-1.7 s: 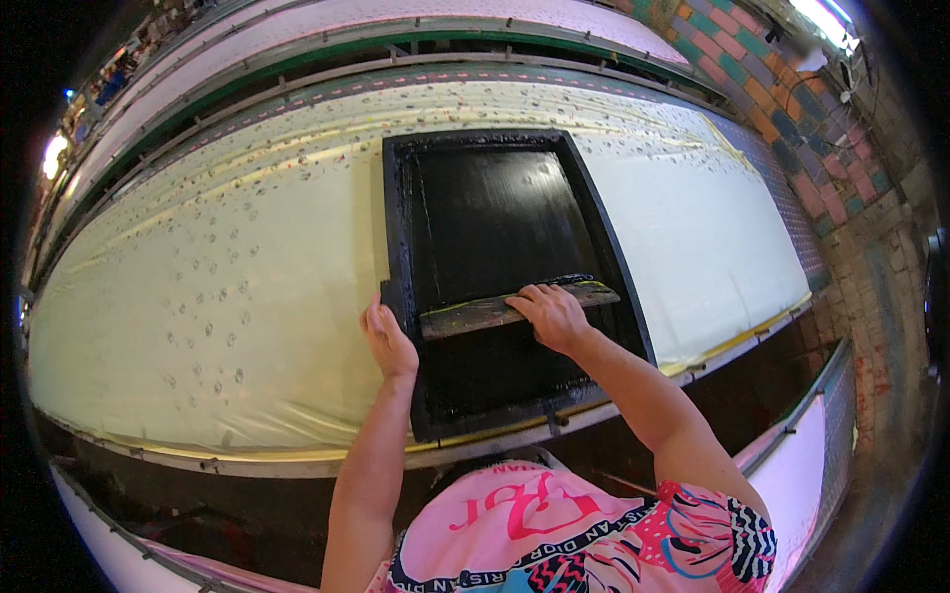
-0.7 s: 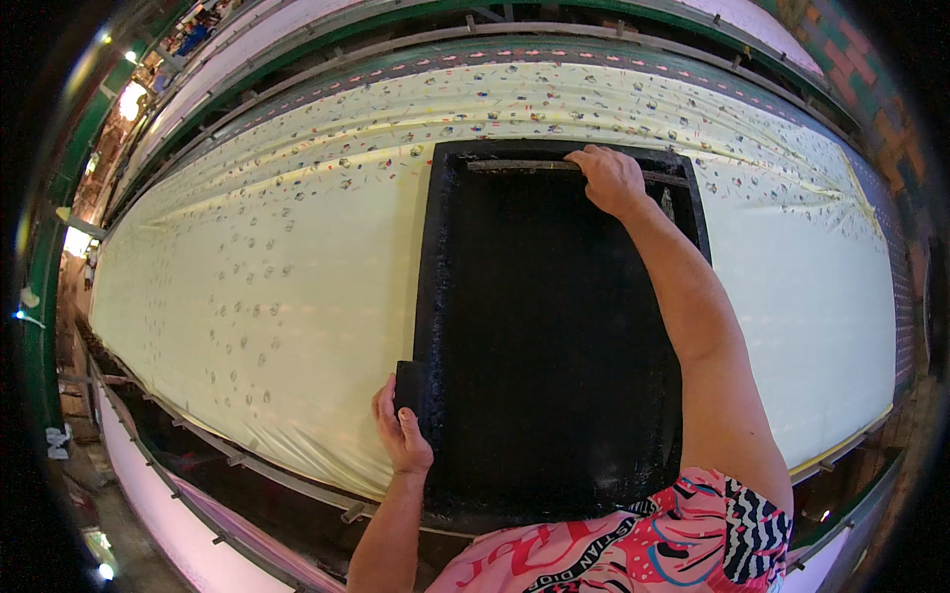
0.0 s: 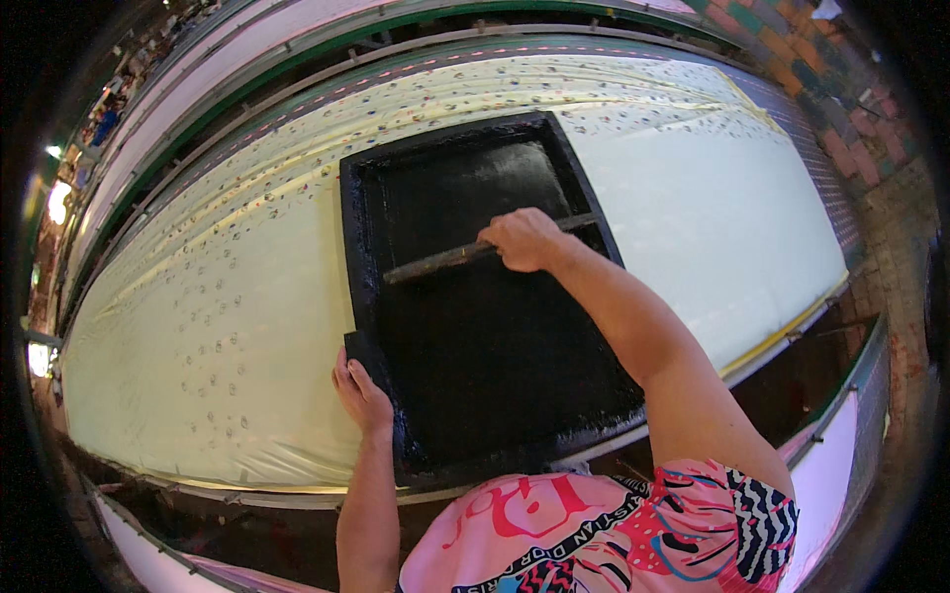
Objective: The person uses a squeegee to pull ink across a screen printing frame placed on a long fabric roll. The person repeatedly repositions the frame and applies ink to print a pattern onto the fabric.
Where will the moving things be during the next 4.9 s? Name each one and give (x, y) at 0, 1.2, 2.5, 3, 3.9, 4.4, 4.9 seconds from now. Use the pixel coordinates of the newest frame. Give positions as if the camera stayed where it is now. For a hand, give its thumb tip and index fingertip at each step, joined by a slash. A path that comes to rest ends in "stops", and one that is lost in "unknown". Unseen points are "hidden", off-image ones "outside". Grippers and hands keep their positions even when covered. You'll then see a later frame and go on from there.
black screen printing frame: (487, 294) (490, 281) (504, 287) (649, 236) (752, 216) (726, 223) (738, 233)
paint-stained wooden squeegee: (494, 246) (547, 429) (546, 428) (694, 353) (786, 314) stops
left hand: (353, 361)/(342, 348) (366, 344)/(341, 342) (346, 352)/(332, 347) (488, 291)/(473, 284) (696, 265)/(685, 259) (696, 268)/(685, 265) (697, 262)/(678, 261)
right hand: (507, 249)/(487, 245) (559, 455)/(550, 428) (639, 314)/(638, 287) (740, 261)/(731, 236) (801, 253)/(794, 240) (799, 282)/(800, 262) (788, 318)/(781, 305)

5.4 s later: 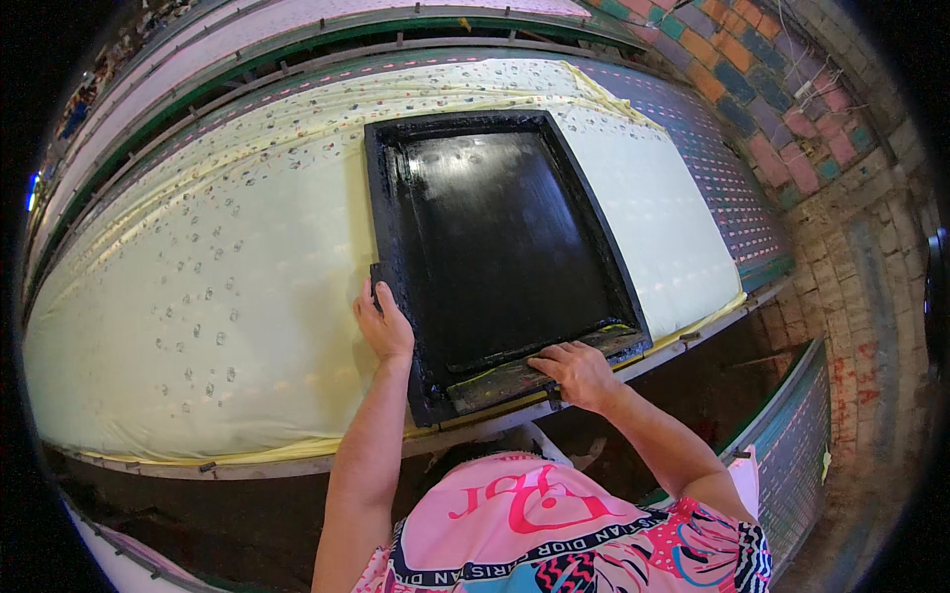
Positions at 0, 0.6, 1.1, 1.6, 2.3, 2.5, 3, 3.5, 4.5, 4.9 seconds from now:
black screen printing frame: (499, 255) (493, 248) (482, 238) (480, 238) (493, 250) (494, 254) (494, 252) (511, 253) (516, 243) (567, 229)
paint-stained wooden squeegee: (549, 371) (491, 231) (466, 139) (469, 132) (524, 266) (539, 323) (543, 364) (529, 372) (540, 372) (582, 347)
left hand: (381, 284)/(368, 279) (372, 298)/(363, 289) (372, 305)/(357, 298) (370, 308)/(357, 302) (371, 290)/(354, 288) (380, 288)/(352, 285) (383, 291)/(357, 291) (355, 297)/(340, 305) (361, 298)/(347, 298) (398, 270)/(385, 269)
right hand: (556, 380)/(534, 360) (493, 236)/(477, 226) (467, 146)/(455, 137) (475, 136)/(462, 130) (523, 273)/(510, 266) (537, 330)/(521, 321) (529, 400)/(529, 368) (612, 310)/(614, 281) (634, 270)/(623, 253) (676, 239)/(663, 222)

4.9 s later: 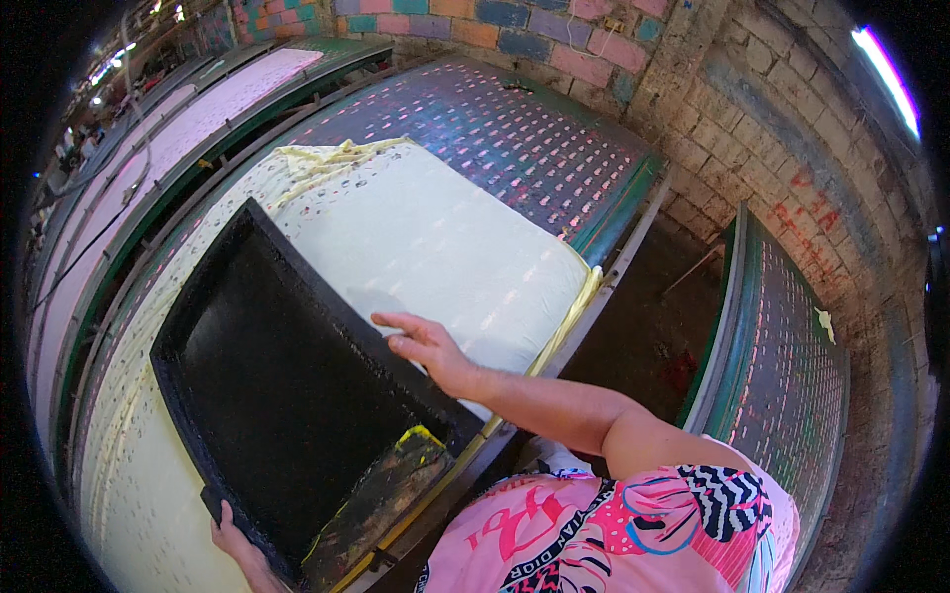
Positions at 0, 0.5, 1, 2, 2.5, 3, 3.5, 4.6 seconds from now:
black screen printing frame: (294, 397) (426, 251) (488, 208) (490, 221) (496, 219) (493, 218) (476, 217) (480, 220)
paint-stained wooden squeegee: (378, 501) (510, 337) (576, 279) (580, 263) (582, 273) (516, 229) (418, 169) (437, 179)
left hand: (222, 501)/(222, 497) (325, 369)/(313, 370) (424, 301)/(412, 305) (438, 291)/(425, 302) (427, 281)/(406, 290) (427, 292)/(409, 294) (432, 307)/(411, 310) (427, 303)/(410, 308)
right hand: (389, 341)/(373, 319) (522, 203)/(503, 197) (578, 177)/(562, 174) (595, 269)/(576, 261) (591, 272)/(571, 271) (518, 230)/(503, 228) (422, 173)/(407, 172) (440, 182)/(428, 185)

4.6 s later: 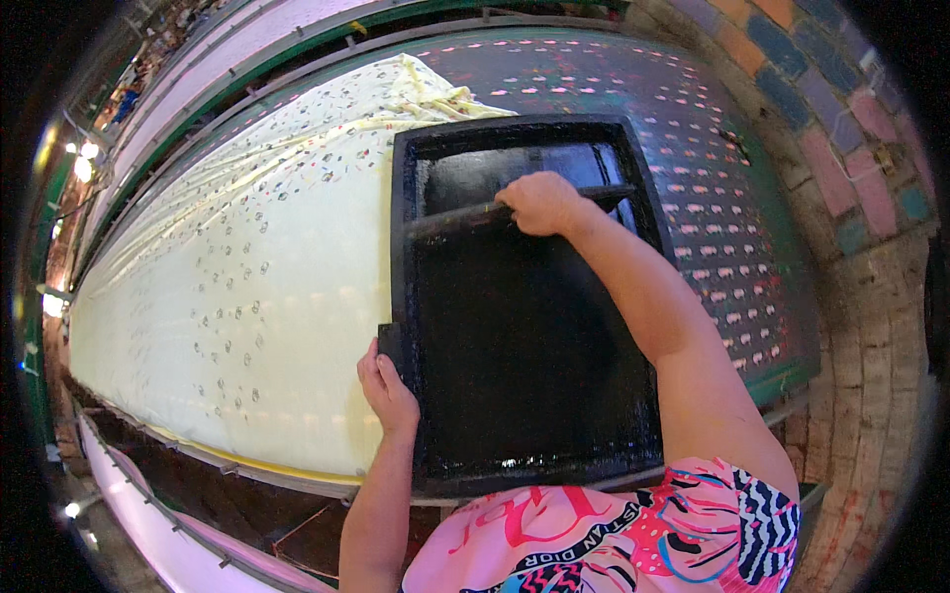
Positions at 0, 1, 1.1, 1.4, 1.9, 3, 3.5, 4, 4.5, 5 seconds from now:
black screen printing frame: (531, 296) (544, 301) (545, 297) (553, 298) (556, 301) (759, 307) (775, 306) (812, 312) (814, 419) (826, 475)
paint-stained wooden squeegee: (522, 208) (549, 461) (554, 464) (536, 447) (544, 451) (741, 431) (771, 416) (815, 396) (828, 428) (846, 420)
left hand: (381, 356)/(375, 340) (409, 342)/(387, 337) (409, 343)/(387, 338) (386, 338)/(371, 341) (391, 343)/(381, 338) (551, 392)/(539, 387) (621, 406)/(609, 402) (722, 452)/(714, 451) (764, 526)/(751, 540) (816, 523)/(810, 536)
right hand: (521, 215)/(509, 207) (566, 475)/(568, 443) (581, 468)/(583, 437) (661, 401)/(677, 358) (683, 373)/(685, 351) (841, 348)/(830, 317) (847, 330)/(839, 304) (860, 292)/(844, 278) (847, 293)/(832, 290) (839, 342)/(821, 362)

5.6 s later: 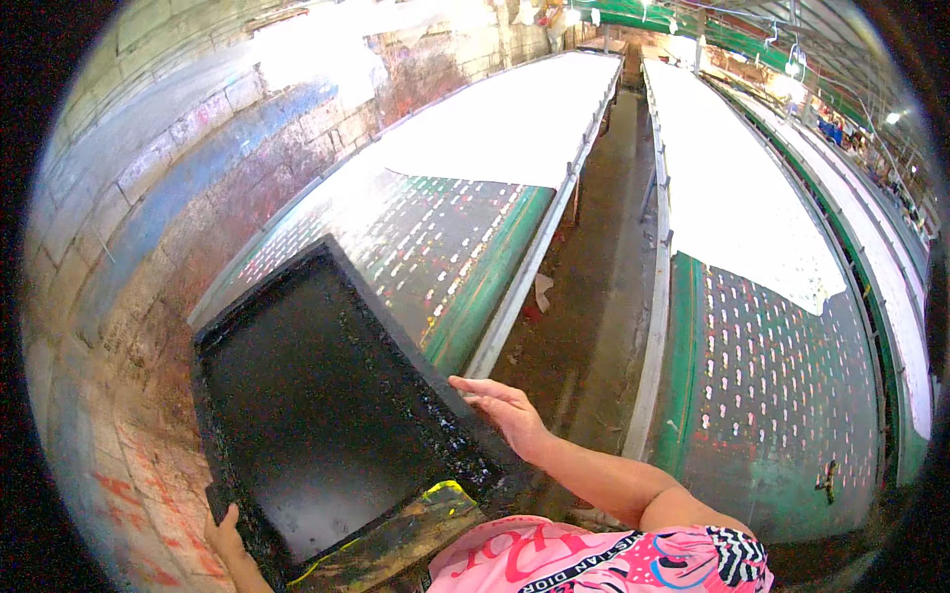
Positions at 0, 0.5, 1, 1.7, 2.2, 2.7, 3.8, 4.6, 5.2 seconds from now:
black screen printing frame: (338, 427) (292, 424) (331, 351) (370, 317) (421, 266) (418, 277) stops
paint-stained wooden squeegee: (389, 540) (375, 505) (424, 413) (448, 376) (493, 313) (496, 326) (502, 274) stops
left hand: (235, 507)/(224, 496) (231, 517)/(215, 514) (272, 443)/(255, 450) (305, 443)/(293, 452) (367, 383)/(353, 391) (370, 406)/(348, 436) (542, 199)/(541, 198) (543, 214)/(544, 217) (542, 205)/(540, 206)
right hand: (478, 401)/(457, 381) (396, 362)/(379, 351) (419, 280)/(400, 280) (454, 236)/(437, 235) (479, 206)/(463, 209) (483, 209)/(468, 211) (528, 161)/(518, 152) (544, 176)/(526, 166) (543, 208)/(513, 204)

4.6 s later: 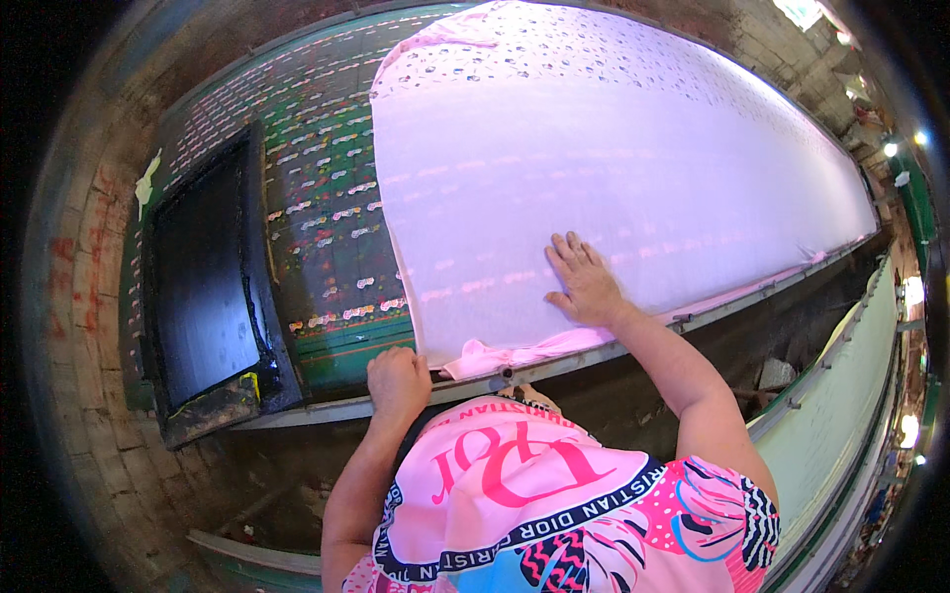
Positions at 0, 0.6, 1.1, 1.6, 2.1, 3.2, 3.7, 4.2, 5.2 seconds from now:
black screen printing frame: (211, 289) (211, 289) (211, 289) (222, 287) (229, 283) (469, 197) (474, 196) (453, 205) (451, 213)
paint-stained wooden squeegee: (211, 411) (211, 411) (211, 411) (233, 409) (235, 402) (491, 336) (495, 334) (466, 343) (482, 332)
left hand: (422, 362)/(414, 370) (406, 366)/(401, 366) (205, 363)/(202, 370) (162, 359)/(153, 355) (155, 348)/(147, 347) (320, 257)/(309, 246) (325, 256)/(311, 243) (340, 263)/(325, 250) (321, 245)/(322, 239)
right hand: (547, 297)/(551, 249) (415, 366)/(387, 312) (358, 334)/(340, 301) (294, 280)/(298, 274) (288, 252)/(276, 257) (626, 196)/(592, 195) (625, 204)/(592, 200) (543, 328)/(528, 301) (511, 342)/(488, 326)

